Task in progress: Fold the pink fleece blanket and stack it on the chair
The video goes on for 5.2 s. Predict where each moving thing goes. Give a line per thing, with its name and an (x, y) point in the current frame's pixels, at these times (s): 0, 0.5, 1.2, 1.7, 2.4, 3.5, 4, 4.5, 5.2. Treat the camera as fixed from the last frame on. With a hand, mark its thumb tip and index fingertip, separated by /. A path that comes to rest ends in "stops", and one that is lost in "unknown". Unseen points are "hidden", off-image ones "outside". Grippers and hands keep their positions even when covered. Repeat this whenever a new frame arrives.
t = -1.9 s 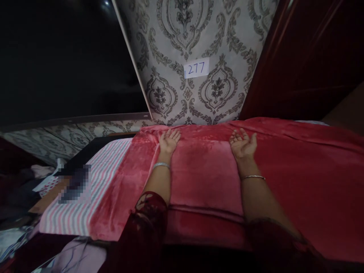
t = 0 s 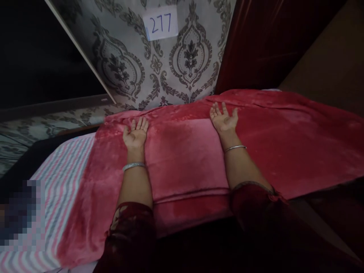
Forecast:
folded pink fleece blanket: (183, 158) (183, 158) (188, 158) (190, 158) (180, 155) (189, 168) stops
left hand: (127, 124)/(132, 117) (134, 121)/(133, 118) (140, 166)/(135, 155) (125, 190)/(120, 166) (107, 179)/(103, 166) (142, 138)/(136, 142) (155, 96)/(153, 94) (169, 117)/(170, 116) (138, 119)/(141, 114)
right hand: (236, 108)/(224, 103) (228, 111)/(226, 110) (238, 147)/(232, 144) (250, 179)/(257, 148) (265, 148)/(258, 137) (217, 127)/(227, 132) (213, 75)/(208, 79) (198, 110)/(192, 111) (226, 102)/(215, 100)

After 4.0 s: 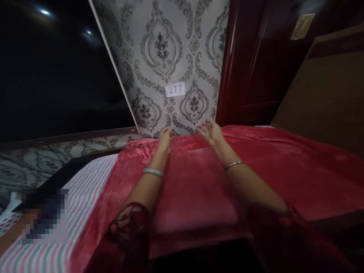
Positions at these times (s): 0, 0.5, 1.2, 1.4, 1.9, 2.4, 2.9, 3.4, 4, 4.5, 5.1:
left hand: (170, 129)/(169, 127) (178, 144)/(179, 143) (155, 144)/(157, 141) (154, 144)/(157, 142) (154, 145)/(156, 142) (154, 139)/(156, 135) (153, 147)/(156, 144) (154, 145)/(157, 144) (192, 142)/(195, 139) (146, 147)/(150, 145) (159, 143)/(159, 143)
right hand: (209, 117)/(206, 119) (201, 140)/(196, 140) (223, 134)/(214, 133) (225, 135)/(216, 132) (222, 136)/(214, 134) (185, 129)/(179, 128) (210, 136)/(204, 134) (224, 135)/(216, 134) (225, 136)/(216, 135) (227, 136)/(218, 134) (204, 128)/(200, 128)

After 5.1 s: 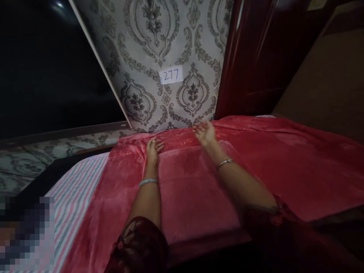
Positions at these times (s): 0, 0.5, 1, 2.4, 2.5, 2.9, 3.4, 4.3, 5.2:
left hand: (154, 140)/(155, 140) (150, 140)/(151, 140) (148, 143)/(149, 142) (163, 146)/(168, 143) (159, 146)/(165, 144) (138, 152)/(144, 147) (142, 145)/(145, 142) (156, 146)/(159, 141) (146, 144)/(149, 140)
right hand: (206, 122)/(201, 122) (201, 130)/(195, 130) (229, 128)/(221, 127) (214, 139)/(204, 138) (217, 137)/(206, 137) (245, 136)/(231, 132) (231, 129)/(223, 129) (225, 130)/(216, 129) (229, 132)/(217, 130)

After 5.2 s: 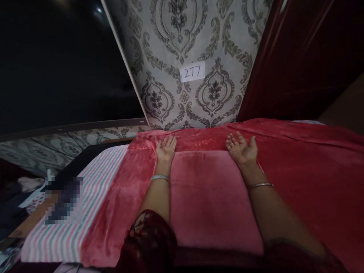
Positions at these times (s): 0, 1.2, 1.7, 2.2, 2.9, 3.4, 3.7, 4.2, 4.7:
folded pink fleece blanket: (209, 196) (209, 196) (211, 197) (207, 184) (208, 190) (204, 191) (203, 191) (209, 190) (207, 191)
left hand: (161, 140)/(165, 136) (149, 158)/(150, 161) (165, 163)/(164, 162) (158, 154)/(158, 152) (160, 179)/(154, 158) (158, 179)/(159, 164) (158, 178)/(158, 163) (157, 181)/(158, 165) (156, 182)/(158, 167)
right hand: (254, 136)/(239, 132) (273, 161)/(267, 165) (259, 167)/(253, 173) (257, 160)/(256, 158) (256, 180)/(255, 158) (261, 180)/(256, 159) (262, 179)/(256, 158) (262, 179)/(257, 159) (259, 178)/(257, 161)

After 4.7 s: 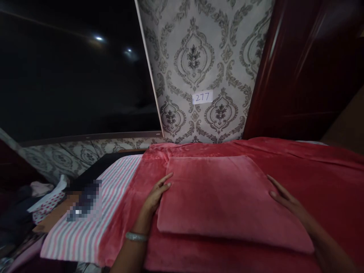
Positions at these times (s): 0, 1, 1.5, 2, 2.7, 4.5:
folded pink fleece blanket: (219, 197) (236, 172) (255, 170) (227, 178) (258, 181) (238, 205)
right hand: (269, 189)/(266, 174) (272, 176)/(265, 162) (272, 163)/(267, 155) (325, 141)/(303, 119) outside (281, 175)/(276, 171)

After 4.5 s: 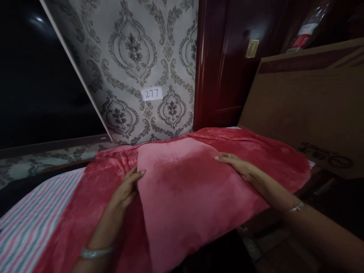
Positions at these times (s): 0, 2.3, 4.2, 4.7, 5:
folded pink fleece blanket: (191, 193) hidden outside hidden hidden
left hand: (150, 176)/(149, 166) outside (137, 213)/(142, 196) (76, 226)/(73, 215) (80, 196)/(74, 197)

